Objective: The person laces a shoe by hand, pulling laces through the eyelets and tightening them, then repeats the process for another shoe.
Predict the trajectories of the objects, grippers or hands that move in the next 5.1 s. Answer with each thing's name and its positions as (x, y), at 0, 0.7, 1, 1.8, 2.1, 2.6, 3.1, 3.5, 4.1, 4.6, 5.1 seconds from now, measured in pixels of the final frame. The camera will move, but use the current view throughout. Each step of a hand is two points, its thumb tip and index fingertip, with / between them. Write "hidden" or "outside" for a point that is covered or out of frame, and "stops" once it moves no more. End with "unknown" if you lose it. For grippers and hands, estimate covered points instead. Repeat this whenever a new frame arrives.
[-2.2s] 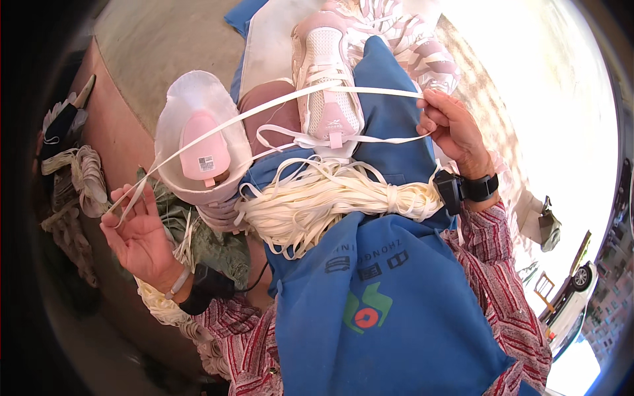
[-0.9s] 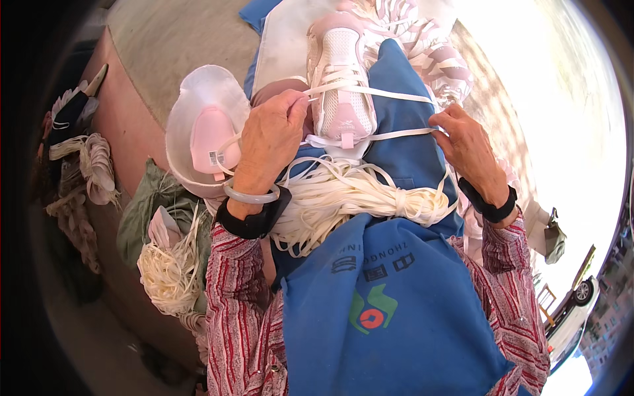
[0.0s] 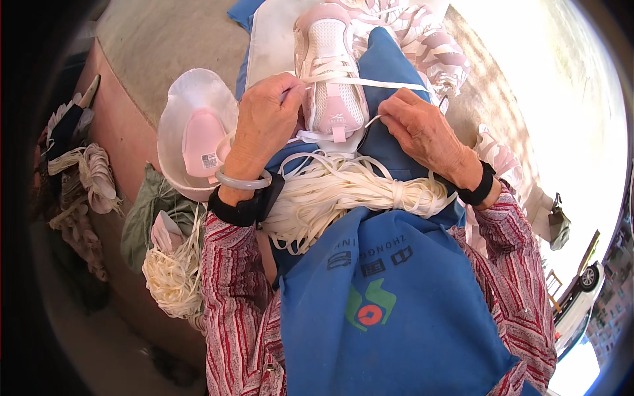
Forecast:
left hand: (299, 88)/(298, 89) (301, 84)/(301, 87) (297, 84)/(291, 85) (305, 99)/(304, 85) (304, 96)/(312, 82) (329, 105)/(333, 98) (343, 145)/(349, 138) (311, 108)/(312, 100) (315, 99)/(316, 92) (313, 102)/(313, 94) (318, 97)/(315, 94)
right hand: (386, 119)/(388, 116) (376, 87)/(372, 86) (370, 80)/(368, 79) (359, 90)/(372, 80) (361, 97)/(367, 89) (367, 94)/(361, 80) (359, 96)/(358, 88) (355, 190)/(356, 182) (354, 143)/(354, 144) (346, 120)/(345, 130) (356, 119)/(360, 135)

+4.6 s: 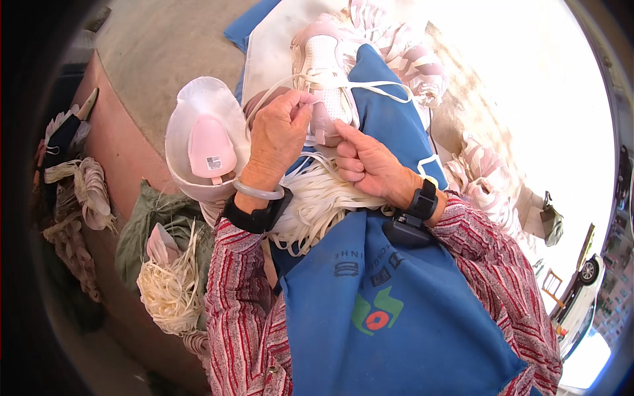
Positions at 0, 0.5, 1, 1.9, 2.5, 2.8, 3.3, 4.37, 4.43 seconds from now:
left hand: (310, 108)/(309, 102) (314, 102)/(311, 101) (312, 104)/(311, 105) (308, 104)/(307, 108) (318, 104)/(316, 98) (311, 108)/(312, 105) (316, 106)/(307, 105) (331, 140)/(332, 151) (330, 143)/(334, 157)
right hand: (340, 124)/(339, 134) (348, 123)/(353, 137) (345, 124)/(345, 139) (343, 127)/(339, 141) (345, 125)/(336, 142) (342, 125)/(335, 142) (343, 124)/(341, 140) (347, 97)/(345, 93) (344, 101)/(342, 97)

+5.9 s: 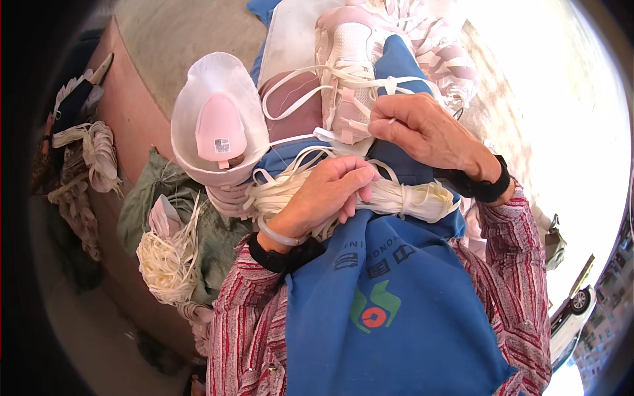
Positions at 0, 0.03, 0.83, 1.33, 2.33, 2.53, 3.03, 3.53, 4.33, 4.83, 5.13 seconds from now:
flat white shoelace: (349, 82) (345, 84) (361, 85) (355, 82) (359, 84) (358, 83) (376, 87) (374, 93) (355, 77) stops
left hand: (372, 168)/(379, 180) (369, 167)/(377, 181) (422, 189)/(423, 203) (342, 111)/(338, 117) (332, 88)/(328, 84) (345, 96)/(337, 83) (351, 105)/(342, 78) (352, 149)/(357, 154) (347, 115)/(353, 101) (339, 107)/(353, 95) (341, 110)/(356, 96)
right hand: (374, 124)/(381, 122) (386, 139)/(395, 139) (422, 126)/(425, 113) (361, 123)/(373, 130) (389, 105)/(386, 91) (383, 106)/(382, 98) (579, 324)/(575, 330) (576, 248)/(578, 244) (375, 95)/(378, 89) (379, 91)/(380, 85) (382, 108)/(385, 100)

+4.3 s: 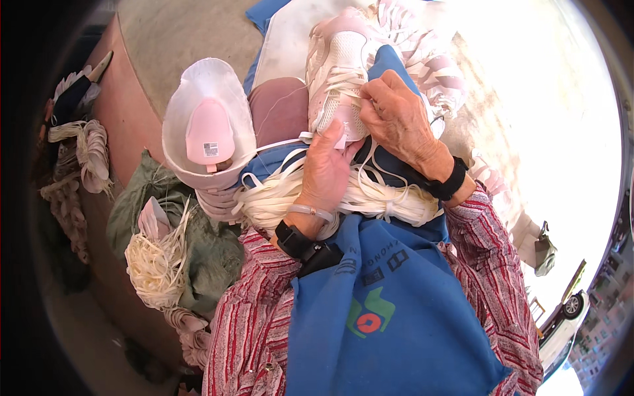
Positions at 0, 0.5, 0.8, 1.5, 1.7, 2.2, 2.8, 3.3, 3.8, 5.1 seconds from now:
right hand: (364, 101)/(367, 96) (369, 98)/(370, 92) (371, 114)/(374, 106) (368, 103)/(366, 92) (362, 99)/(360, 89) (375, 97)/(378, 90) (371, 108)/(374, 97) (380, 120)/(382, 117) (367, 111)/(366, 102) (367, 118)/(344, 95)

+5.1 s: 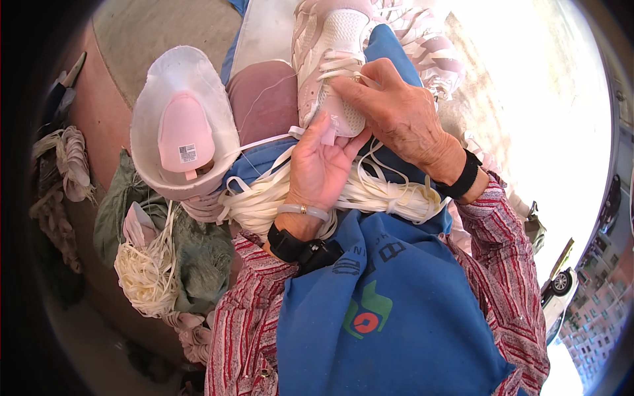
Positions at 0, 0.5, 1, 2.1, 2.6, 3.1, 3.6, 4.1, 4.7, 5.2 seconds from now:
flat white shoelace: (340, 68) (345, 72) (344, 73) (343, 83) (364, 86) (355, 76) (341, 75) (338, 72) (346, 72) (344, 76)
left hand: (320, 113)/(338, 95) (320, 113)/(333, 96) (326, 116)/(337, 98) (342, 152)/(364, 170) (334, 135)/(356, 142) (337, 125)/(335, 107) (327, 108)/(336, 92) (319, 84)/(333, 80) (323, 76)/(333, 75) (323, 88)/(335, 82)
right hand: (364, 105)/(340, 81) (374, 100)/(377, 86) (371, 130)/(384, 135) (393, 176)/(387, 163) (586, 182)/(556, 169) (607, 109)/(567, 78) (376, 107)/(378, 92) (379, 106)/(380, 106) (384, 115)/(386, 106) (377, 94)/(373, 89)

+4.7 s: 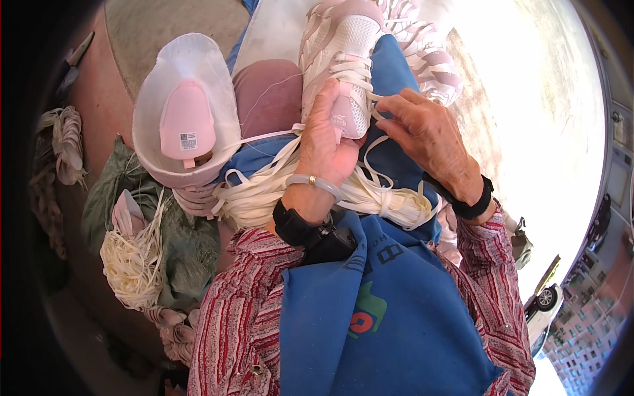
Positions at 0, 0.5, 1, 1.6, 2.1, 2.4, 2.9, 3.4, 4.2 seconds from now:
flat white shoelace: (352, 77) (350, 81) (346, 80) (343, 79) (345, 74) (344, 74) (339, 70) (337, 75) (340, 84)
left hand: (329, 80)/(337, 79) (328, 91)/(339, 86) (325, 96)/(340, 87) (322, 96)/(339, 87) (332, 103)/(344, 90) (335, 104)/(347, 90) (338, 106)/(345, 92) (325, 110)/(338, 101) (158, 133)/(199, 132)
right hand: (384, 122)/(386, 113) (380, 101)/(376, 96) (373, 100)/(370, 99) (362, 99)/(367, 102) (362, 98)/(362, 89) (357, 100)/(355, 93) (349, 97)/(347, 92) (246, 171)/(251, 163) (375, 147)/(378, 127)

